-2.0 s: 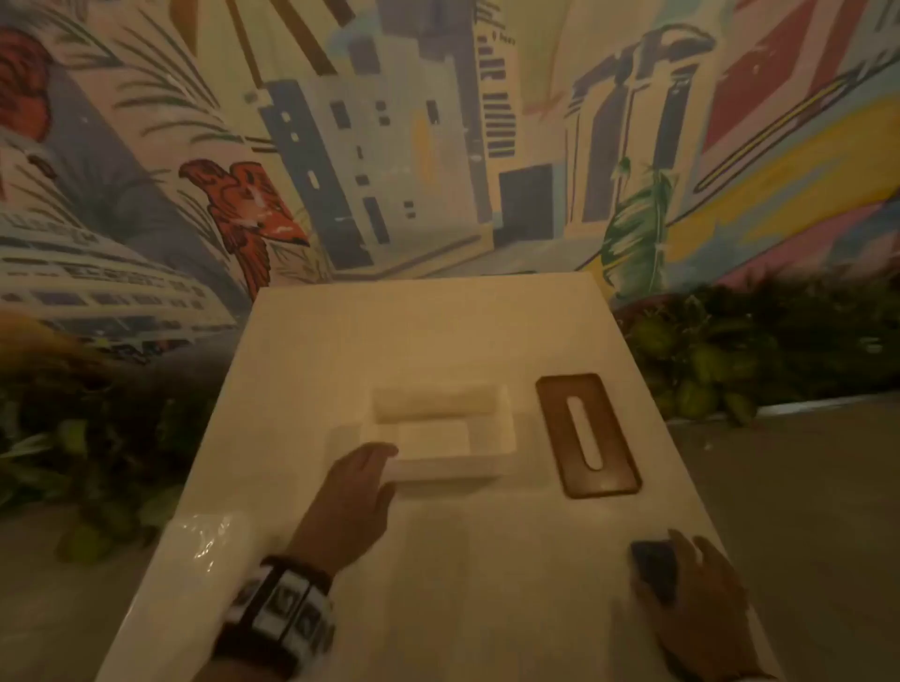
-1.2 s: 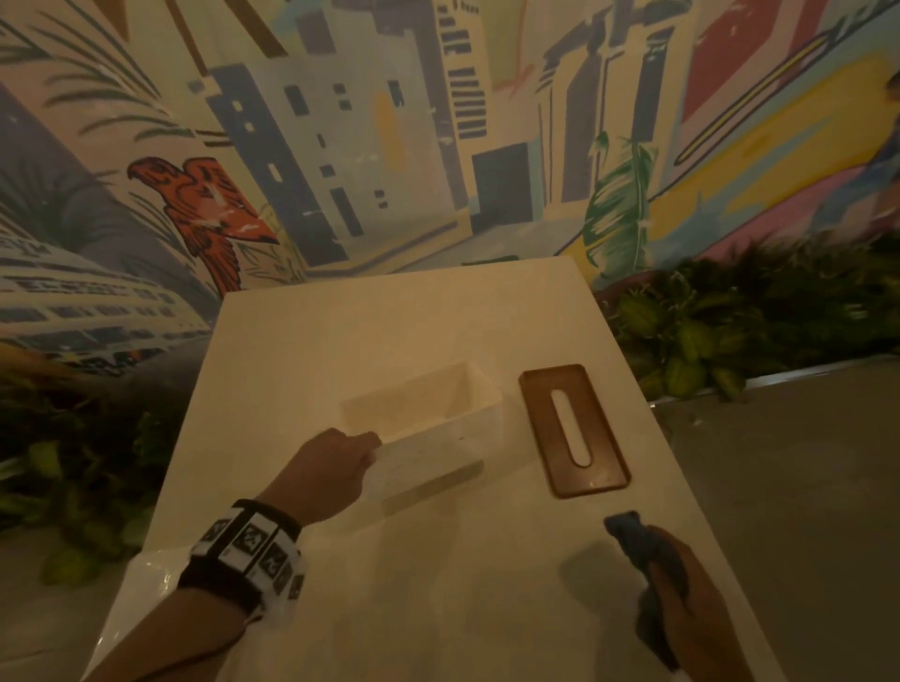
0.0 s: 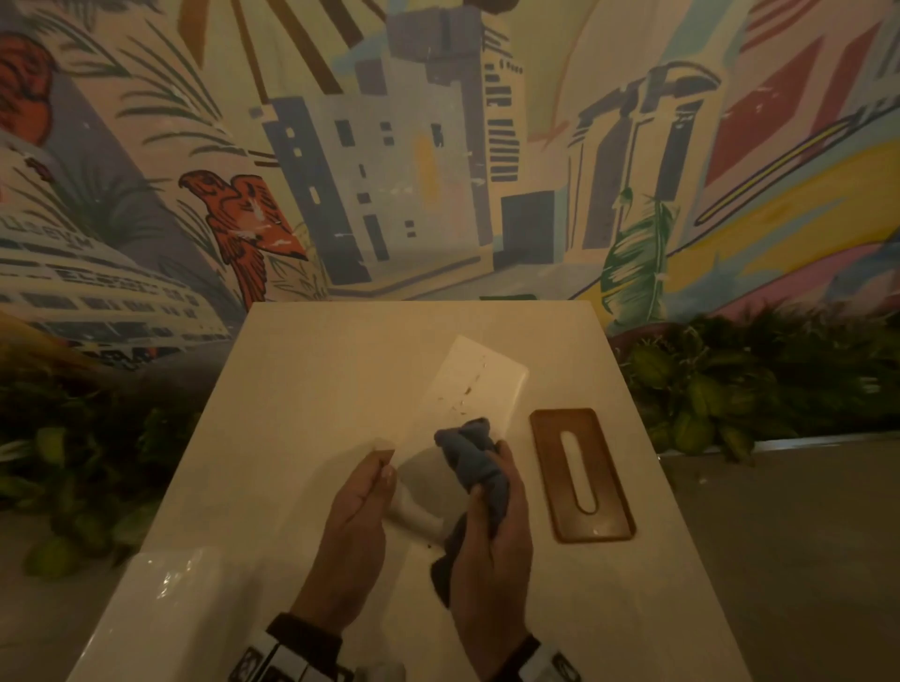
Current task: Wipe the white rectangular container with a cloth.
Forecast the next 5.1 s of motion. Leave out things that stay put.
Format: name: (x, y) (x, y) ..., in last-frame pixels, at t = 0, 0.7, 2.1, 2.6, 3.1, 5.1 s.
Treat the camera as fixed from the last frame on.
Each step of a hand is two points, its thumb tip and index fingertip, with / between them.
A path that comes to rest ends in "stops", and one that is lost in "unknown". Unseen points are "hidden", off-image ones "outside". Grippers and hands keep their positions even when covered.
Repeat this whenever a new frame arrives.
white rectangular container: (453, 429) (427, 424) (439, 457) (441, 467) (443, 451) (426, 451)
blue cloth: (471, 485) (411, 472) (446, 403) (473, 352) (462, 504) (581, 482)
left hand: (389, 466)/(411, 456) (328, 458)/(391, 455) (417, 508)/(405, 490) (415, 513)/(406, 491) (406, 522)/(398, 491) (416, 490)/(409, 426)
right hand: (470, 482)/(489, 440) (445, 515)/(425, 459) (457, 441)/(439, 390) (492, 385)/(488, 348) (490, 502)/(482, 473) (564, 442)/(564, 421)

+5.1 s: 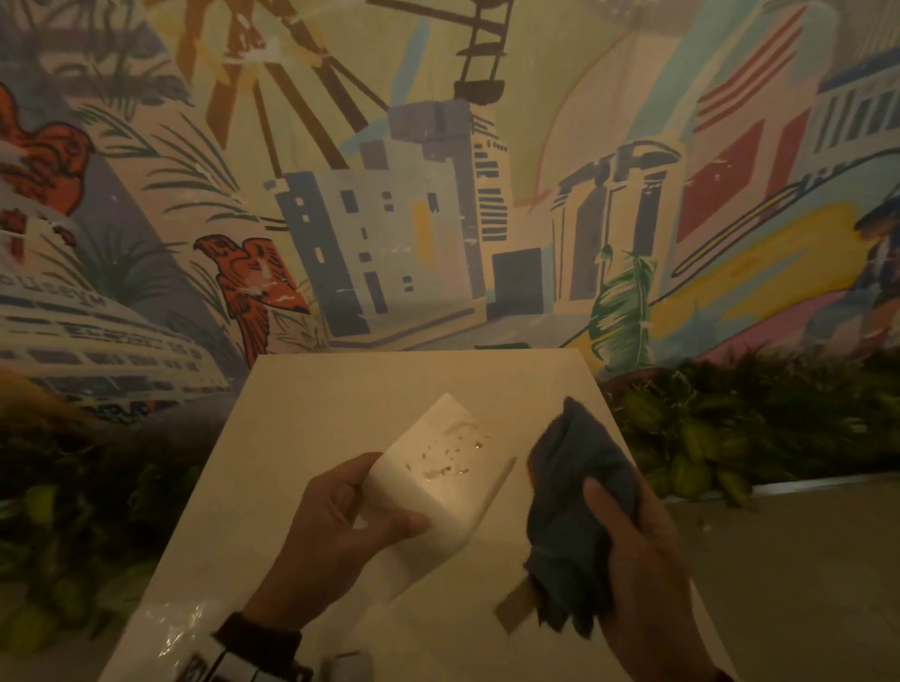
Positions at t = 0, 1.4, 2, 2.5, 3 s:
white rectangular container: (433, 488) (446, 442) (440, 440) (437, 441) (435, 432)
blue cloth: (574, 513) (391, 467) (410, 483) (412, 483) (400, 488)
right hand: (557, 476)/(556, 458) (393, 523)/(377, 457) (435, 527)/(412, 471) (438, 523)/(412, 470) (426, 540)/(402, 482)

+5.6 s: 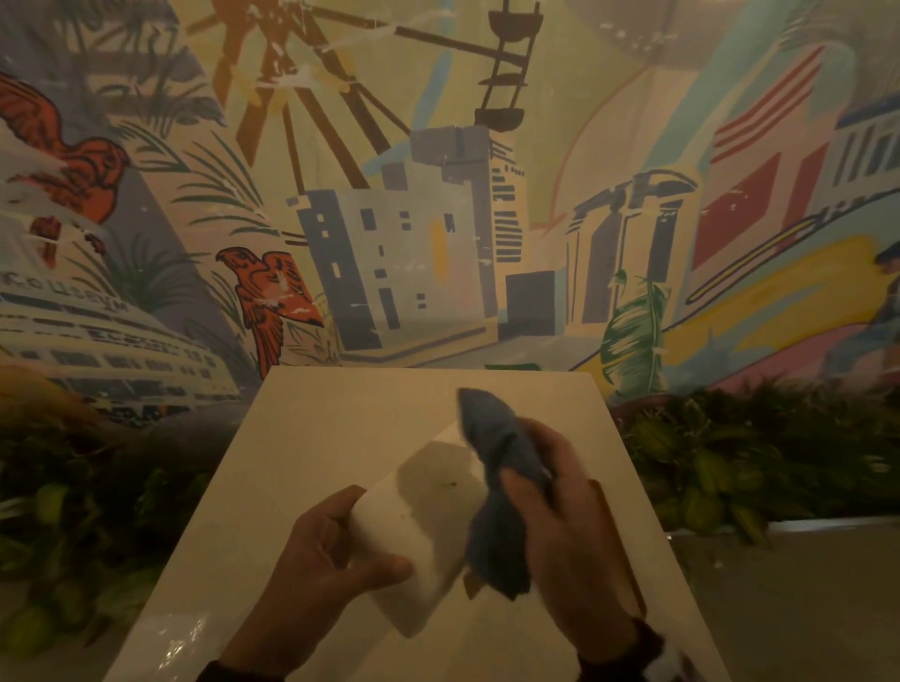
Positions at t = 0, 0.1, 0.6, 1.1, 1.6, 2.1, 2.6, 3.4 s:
white rectangular container: (433, 513) (443, 504) (420, 511) (426, 527) (425, 521) (423, 513) (412, 508) (427, 498)
blue cloth: (498, 485) (422, 475) (420, 483) (454, 456) (478, 441) (503, 428) (485, 414) (402, 474)
left hand: (417, 581)/(401, 520) (425, 588)/(411, 517) (403, 596)/(394, 529) (407, 603)/(393, 543) (401, 602)/(390, 540) (384, 617)/(379, 542) (377, 611)/(373, 535) (396, 585)/(381, 522)
right hand: (505, 476)/(504, 432) (422, 503)/(412, 445) (425, 519)/(418, 453) (462, 474)/(450, 435) (496, 457)/(485, 421) (518, 443)/(513, 409) (500, 417)/(494, 391) (414, 515)/(392, 462)

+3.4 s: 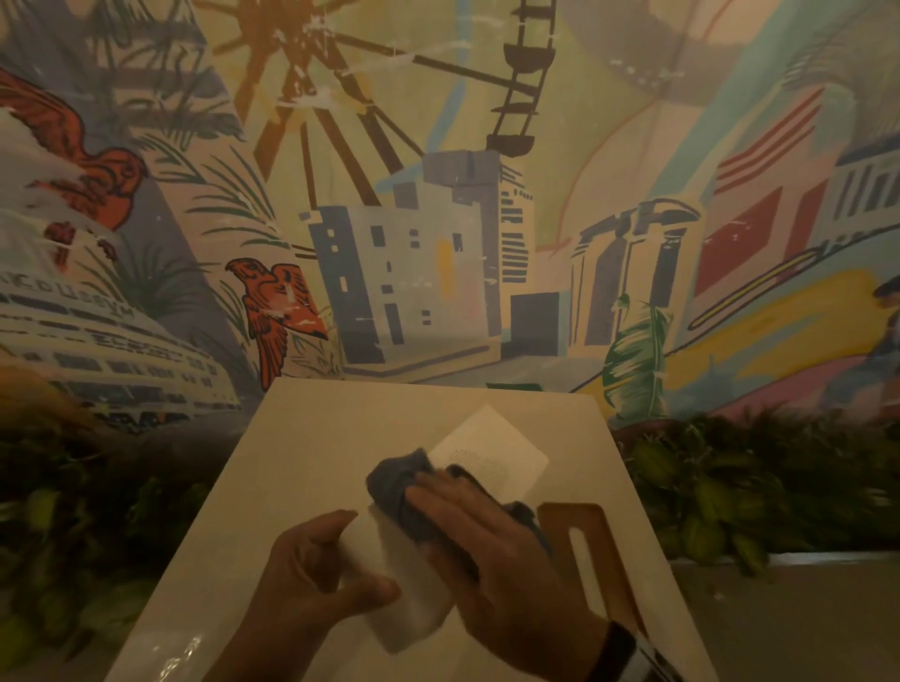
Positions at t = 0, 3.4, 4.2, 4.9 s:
white rectangular container: (439, 520) (437, 517) (428, 547) (431, 539)
blue cloth: (415, 495) (415, 500) (477, 464) (499, 512)
left hand: (409, 609)/(391, 543) (416, 535)/(424, 491) (422, 564)/(408, 531) (422, 555)/(410, 531)
right hand: (426, 537)/(405, 482) (412, 573)/(401, 501) (477, 465)/(473, 427) (515, 455)/(491, 448)

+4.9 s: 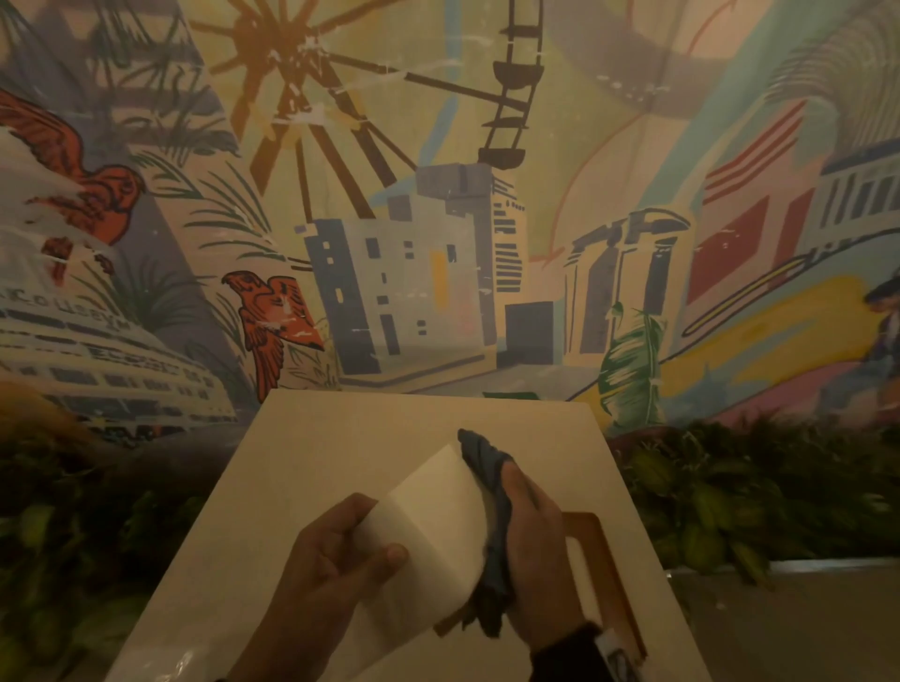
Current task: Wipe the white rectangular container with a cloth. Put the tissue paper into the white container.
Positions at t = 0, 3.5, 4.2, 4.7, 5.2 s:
clear plastic wrapper: (172, 667) (172, 667) (172, 667) outside outside

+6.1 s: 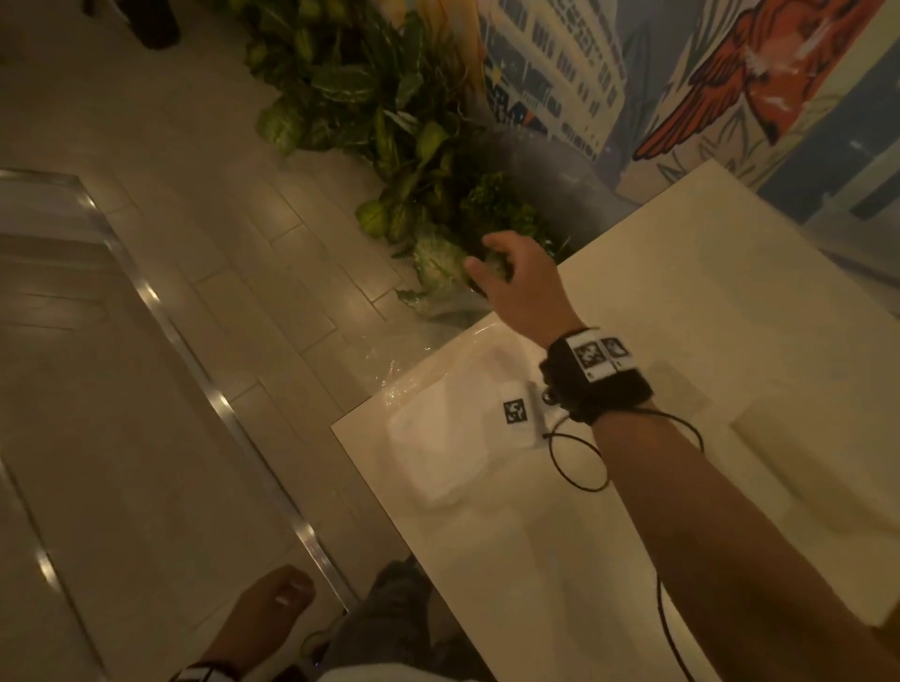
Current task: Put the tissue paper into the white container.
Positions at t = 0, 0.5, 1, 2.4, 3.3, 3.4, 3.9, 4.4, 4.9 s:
white tissue paper stack: (461, 426) (461, 426) (472, 413) (898, 591) (802, 494) (800, 495) (780, 507) (763, 508) (796, 499)
left hand: (309, 598)/(309, 598) (309, 629)/(303, 631) (312, 619)/(310, 622) (795, 521)/(758, 483) (772, 459)/(793, 420) (765, 452)/(787, 424) (738, 455)/(771, 425) (733, 477)/(745, 469) (802, 496)/(811, 484)
right hand: (469, 262)/(482, 243) (543, 381)/(554, 349) (532, 374)/(556, 335) outside (851, 545)/(891, 531) (856, 546)/(878, 535) (837, 554)/(844, 534) (804, 557)/(797, 527) (806, 503)/(809, 480)

